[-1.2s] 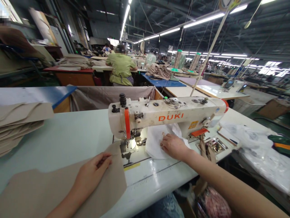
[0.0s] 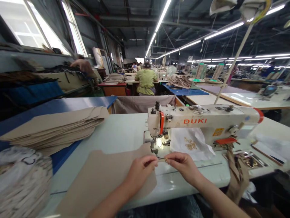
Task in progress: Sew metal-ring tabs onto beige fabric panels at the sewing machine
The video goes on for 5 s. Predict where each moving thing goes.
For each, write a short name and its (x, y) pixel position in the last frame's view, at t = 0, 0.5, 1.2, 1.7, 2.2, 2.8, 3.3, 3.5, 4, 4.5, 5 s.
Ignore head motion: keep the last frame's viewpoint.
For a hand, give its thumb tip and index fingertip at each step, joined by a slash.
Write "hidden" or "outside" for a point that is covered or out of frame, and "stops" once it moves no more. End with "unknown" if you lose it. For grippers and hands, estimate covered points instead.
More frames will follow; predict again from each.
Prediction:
small beige fabric tab: (160, 160) (155, 167) (146, 173) (147, 174) (150, 171) (152, 170) (153, 171) (152, 171) (156, 163) (150, 154) (152, 153)
small gold metal ring: (166, 159) (159, 167) (149, 171) (147, 174) (149, 172) (150, 170) (151, 171) (151, 171) (153, 163) (147, 154) hidden
left hand: (155, 162)/(158, 164) (154, 169)/(154, 172) (149, 170)/(149, 171) (147, 176)/(147, 178) (148, 174)/(146, 175) (152, 174)/(148, 174) (151, 173)/(149, 174) (152, 172)/(149, 174) (146, 153)/(147, 147) (148, 160)/(149, 151) (151, 153)/(152, 159)
right hand: (167, 162)/(165, 160) (160, 166)/(157, 164) (150, 169)/(150, 172) (148, 183)/(149, 176) (155, 172)/(155, 176) (156, 173)/(154, 176) (156, 172)/(155, 176) (156, 171)/(154, 175) (159, 164)/(159, 166) (152, 156)/(152, 156) (154, 156)/(154, 156)

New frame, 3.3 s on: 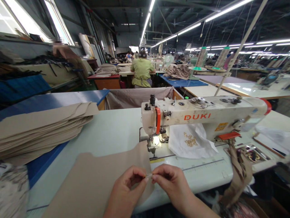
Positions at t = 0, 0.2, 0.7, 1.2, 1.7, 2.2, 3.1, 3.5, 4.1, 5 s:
beige fabric panel: (100, 182) (100, 182) (101, 184) (103, 186) (102, 188) (101, 189) (102, 184) (103, 185) (105, 184) (106, 184)
small beige fabric tab: (149, 176) (148, 176) (153, 164) (146, 154) (148, 152) hidden hidden hidden hidden hidden
small gold metal ring: (147, 177) (146, 176) (150, 165) (143, 154) hidden hidden hidden hidden hidden hidden
left hand: (147, 179)/(144, 179) (148, 178)/(144, 180) (142, 154)/(143, 147) (143, 161)/(145, 151) (147, 154)/(148, 160) (146, 154)/(147, 159) (146, 154)/(147, 158) (146, 153)/(147, 158) (147, 153)/(149, 157) (148, 153)/(150, 156)
right hand: (152, 178)/(152, 182) (153, 176)/(151, 181) (156, 166)/(156, 168) (149, 156)/(149, 157) (150, 155)/(150, 156) (151, 154)/(151, 157) (155, 174)/(151, 169) (150, 170)/(150, 169) (150, 168)/(150, 170) (151, 162)/(149, 161)

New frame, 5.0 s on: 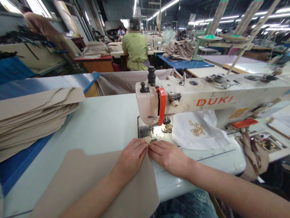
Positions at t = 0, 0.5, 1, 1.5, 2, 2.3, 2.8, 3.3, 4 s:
beige fabric panel: (99, 183) (98, 185) (98, 184) (98, 184) (101, 179) (110, 165) (111, 159) (111, 158) (108, 163)
left hand: (147, 146)/(150, 149) (147, 149)/(150, 148) (148, 150)/(151, 150) (148, 150)/(151, 150) (148, 147)/(152, 147) (153, 137)/(155, 137) (152, 131)/(154, 132) (151, 131)/(154, 133) (149, 136)/(154, 134)
right hand: (151, 156)/(149, 154) (150, 156)/(150, 155) (151, 154)/(151, 154) (151, 154)/(151, 153) (152, 154)/(151, 153) (155, 144)/(155, 144) (156, 138)/(155, 140) (155, 138)/(155, 139) (155, 145)/(154, 143)

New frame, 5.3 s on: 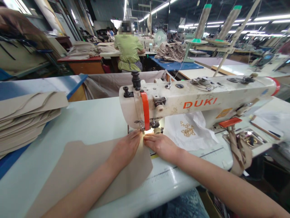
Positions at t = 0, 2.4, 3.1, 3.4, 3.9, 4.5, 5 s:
beige fabric panel: (93, 173) (89, 115) stops
beige fabric panel: (26, 106) outside (63, 197) (69, 201) (67, 209) (54, 216) (69, 180)
left hand: (138, 140)/(145, 135) outside (95, 196)/(107, 179) unknown

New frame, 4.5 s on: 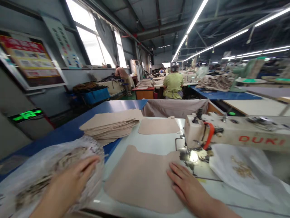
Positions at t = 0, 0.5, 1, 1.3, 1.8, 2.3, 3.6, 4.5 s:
beige fabric panel: (143, 179) (154, 165) stops
small beige fabric tab: hidden (191, 175) (193, 164) hidden hidden hidden (200, 181) (200, 189)
small gold metal ring: hidden hidden hidden hidden hidden (223, 165) (203, 184) (199, 188)
left hand: (96, 166)/(102, 163) (183, 179)/(186, 171) (196, 169)/(194, 169) (185, 157)/(182, 157) unknown
right hand: (174, 186)/(167, 174) (198, 180)/(193, 178) (212, 178)/(207, 176) (239, 155)/(235, 154) (222, 148)/(224, 147) (223, 165)/(218, 160) (205, 185)/(203, 183) (206, 195)/(206, 197)

